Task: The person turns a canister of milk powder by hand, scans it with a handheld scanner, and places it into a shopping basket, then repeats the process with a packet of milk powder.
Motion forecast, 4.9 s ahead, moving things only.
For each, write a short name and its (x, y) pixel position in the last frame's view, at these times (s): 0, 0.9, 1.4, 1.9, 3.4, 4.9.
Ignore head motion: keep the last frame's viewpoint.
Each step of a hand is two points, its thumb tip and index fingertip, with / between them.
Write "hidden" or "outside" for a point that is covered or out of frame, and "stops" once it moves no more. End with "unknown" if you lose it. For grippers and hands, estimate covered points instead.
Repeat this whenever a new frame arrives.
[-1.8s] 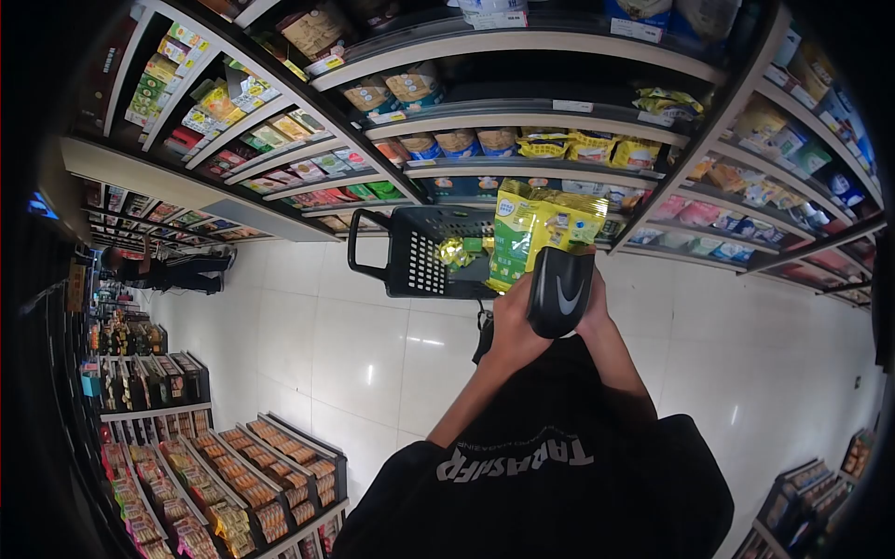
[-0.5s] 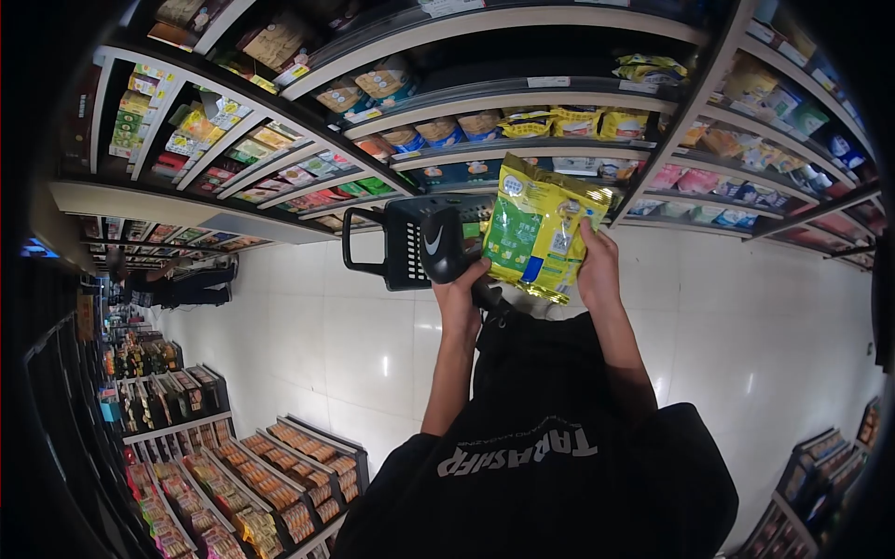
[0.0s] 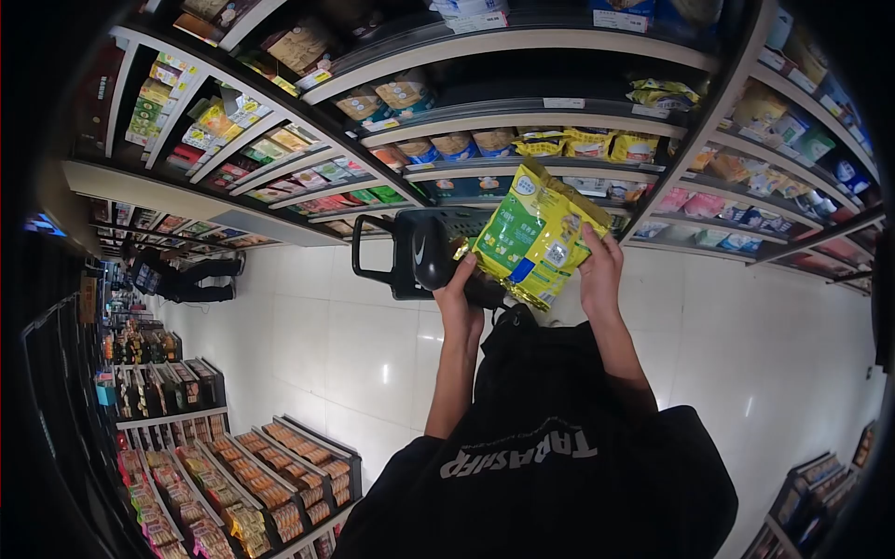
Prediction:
black handheld barcode scanner: (432, 256) (490, 124) (500, 90) (468, 98) (442, 319) (455, 321)
yellow-green milk powder packet: (538, 236) (556, 136) (617, 82) (656, 103) (650, 89) (650, 89)
left hand: (472, 257)/(456, 239) (506, 138)/(519, 135) (514, 89)/(523, 82) (483, 97)/(491, 88) (463, 319)/(461, 321) (459, 325)/(450, 328)
right hand: (590, 226)/(583, 219) (594, 112)/(579, 129) (624, 68)/(616, 67) (671, 57)/(664, 58) (547, 150)/(537, 143) (451, 247)/(449, 238)

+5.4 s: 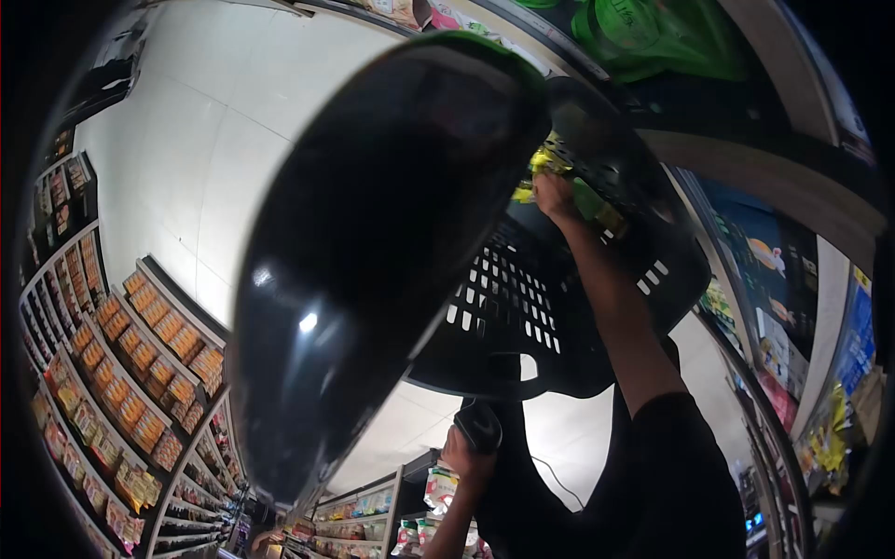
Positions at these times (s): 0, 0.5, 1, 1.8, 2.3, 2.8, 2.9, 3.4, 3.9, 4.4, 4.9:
black handheld barcode scanner: (478, 426) (482, 461) hidden hidden hidden hidden hidden hidden hidden hidden hidden
yellow-green milk powder packet: (538, 170) (587, 394) hidden hidden hidden hidden hidden hidden hidden hidden hidden
left hand: (491, 430)/(471, 426) (503, 473)/(484, 470) unknown
right hand: (538, 188)/(538, 180) (610, 399)/(621, 398) unknown

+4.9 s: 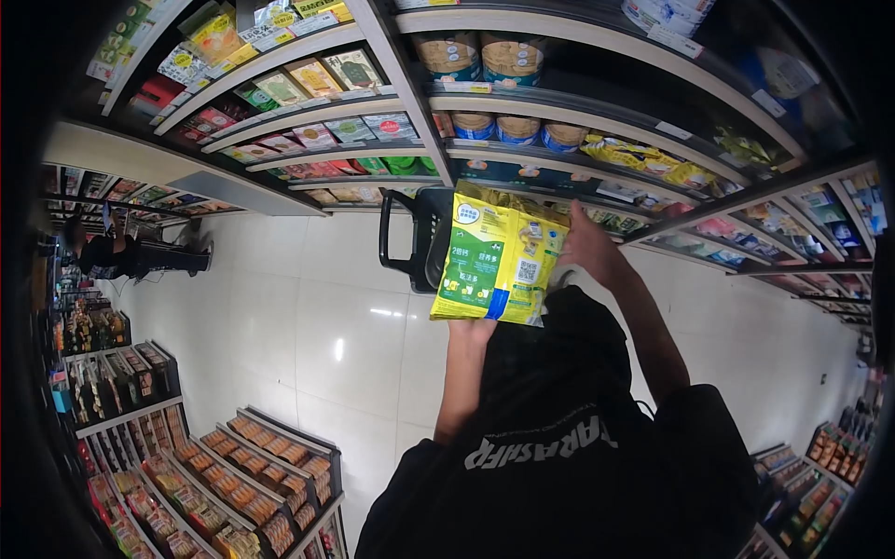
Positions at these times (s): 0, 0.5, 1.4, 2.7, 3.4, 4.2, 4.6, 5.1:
black handheld barcode scanner: (439, 263) (441, 260) (434, 273) (416, 279) (456, 263) (431, 269) (430, 267) (436, 262)
yellow-green milk powder packet: (501, 259) (515, 257) (519, 264) (499, 265) (531, 264) (516, 272) (520, 268) (525, 261)
left hand: (455, 268)/(478, 253) (455, 264)/(476, 250) (483, 293)/(461, 260) (467, 288)/(444, 257) (496, 277)/(487, 273) (484, 287)/(459, 263) (484, 278)/(463, 261) (479, 269)/(465, 257)
right hand: (574, 202)/(540, 221) (546, 266)/(539, 256) (563, 275)/(553, 268) (552, 272)/(541, 262) (569, 252)/(535, 245) (547, 278)/(536, 266) (551, 272)/(542, 254) (552, 275)/(542, 255)

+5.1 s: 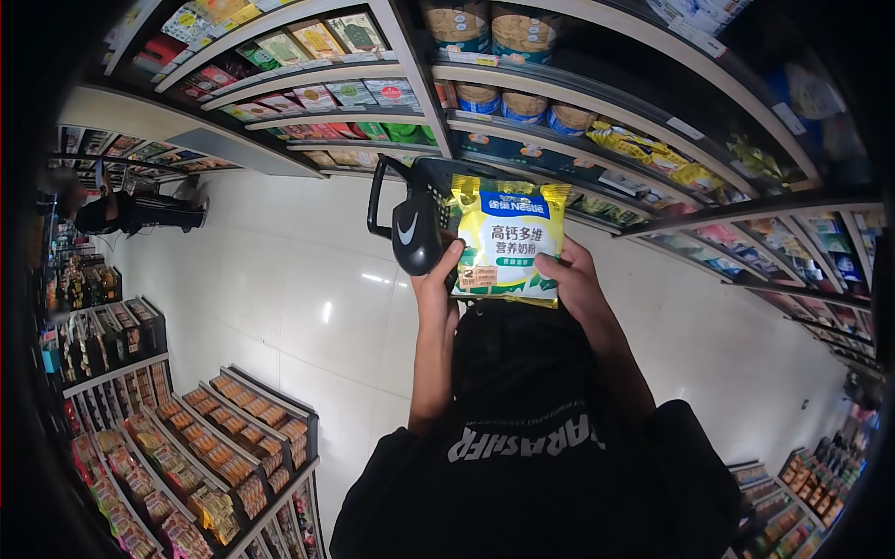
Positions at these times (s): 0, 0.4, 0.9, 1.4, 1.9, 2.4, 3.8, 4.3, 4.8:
black handheld barcode scanner: (415, 233) (456, 231) (552, 223) (679, 332) (687, 346) (694, 346) (675, 230) (613, 197) (576, 134)
yellow-green milk powder packet: (509, 240) (541, 231) (599, 226) (659, 263) (679, 247) (706, 254) (695, 259) (735, 135) (753, 173)
left hand: (459, 245)/(447, 231) (495, 261)/(482, 231) (581, 263)/(567, 228) (678, 347)/(683, 324) (689, 369)/(686, 356) (693, 371)/(691, 351) (696, 261)/(675, 220) (647, 216)/(618, 188) (609, 147)/(589, 136)
right hand: (537, 258)/(529, 236) (575, 248)/(567, 234) (630, 254)/(636, 235) (697, 270)/(683, 256) (713, 258)/(700, 239) (734, 268)/(729, 250) (732, 253)/(716, 245) (759, 118)/(755, 115) (779, 136)/(782, 135)

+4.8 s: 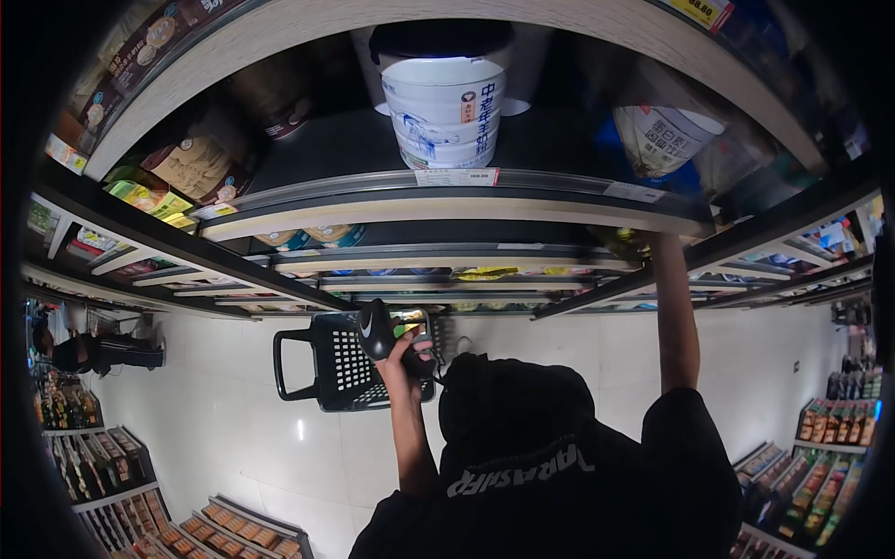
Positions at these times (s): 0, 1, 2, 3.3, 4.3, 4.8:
black handheld barcode scanner: (378, 331) (404, 459) (388, 455) (391, 426) (262, 402) (308, 420)
yellow-green milk powder packet: (373, 332) (373, 332) (373, 332) (363, 342) (330, 396) (405, 421)
left hand: (409, 336)/(398, 320) (419, 459)/(420, 459) (401, 461)/(396, 462) (394, 431)/(387, 430) (280, 416)/(282, 392) (343, 425)/(327, 403)
right hand: (652, 186)/(657, 180) (502, 352)/(491, 326) (417, 374)/(417, 367) (363, 343)/(360, 340) (309, 379)/(317, 371) (411, 395)/(411, 387)

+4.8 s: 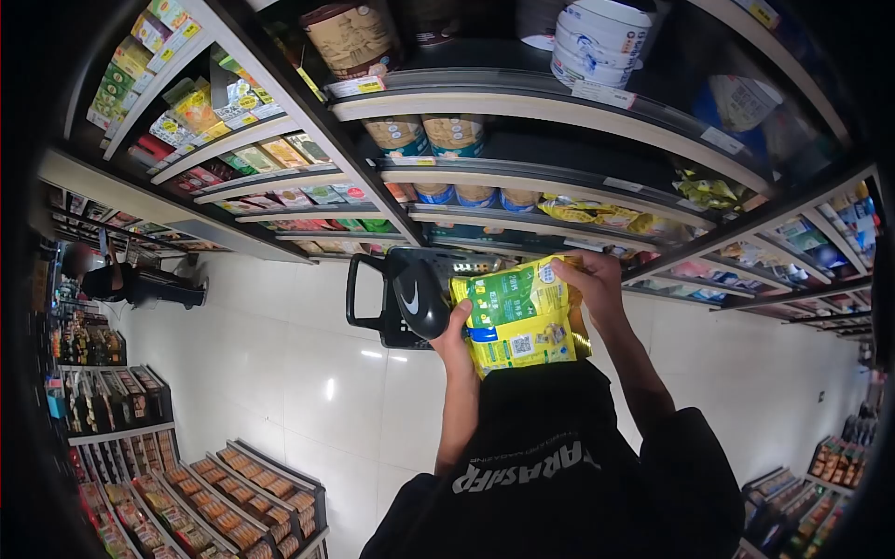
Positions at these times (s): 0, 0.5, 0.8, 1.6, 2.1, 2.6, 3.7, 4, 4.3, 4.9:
black handheld barcode scanner: (421, 299) (454, 301) (466, 294) (512, 289) (528, 295) (519, 303) (525, 312) (530, 311) (533, 316) (514, 312)
yellow-green milk powder packet: (522, 316) (547, 292) (545, 261) (591, 259) (596, 260) (599, 268) (602, 272) (605, 271) (606, 271) (596, 274)
left hand: (466, 302)/(445, 285) (501, 295)/(479, 280) (512, 287)/(493, 271) (556, 290)/(537, 271) (580, 298)/(539, 272) (567, 304)/(534, 283) (574, 311)/(539, 291) (577, 310)/(544, 292) (581, 311)/(546, 296) (562, 307)/(526, 293)
right hand: (554, 266)/(551, 263) (615, 262)/(590, 251) (605, 290)/(574, 276) (628, 289)/(623, 272) (630, 290)/(624, 272) (634, 293)/(628, 280) (639, 293)/(630, 283) (640, 292)/(633, 279) (640, 291)/(634, 278) (631, 294)/(623, 283)

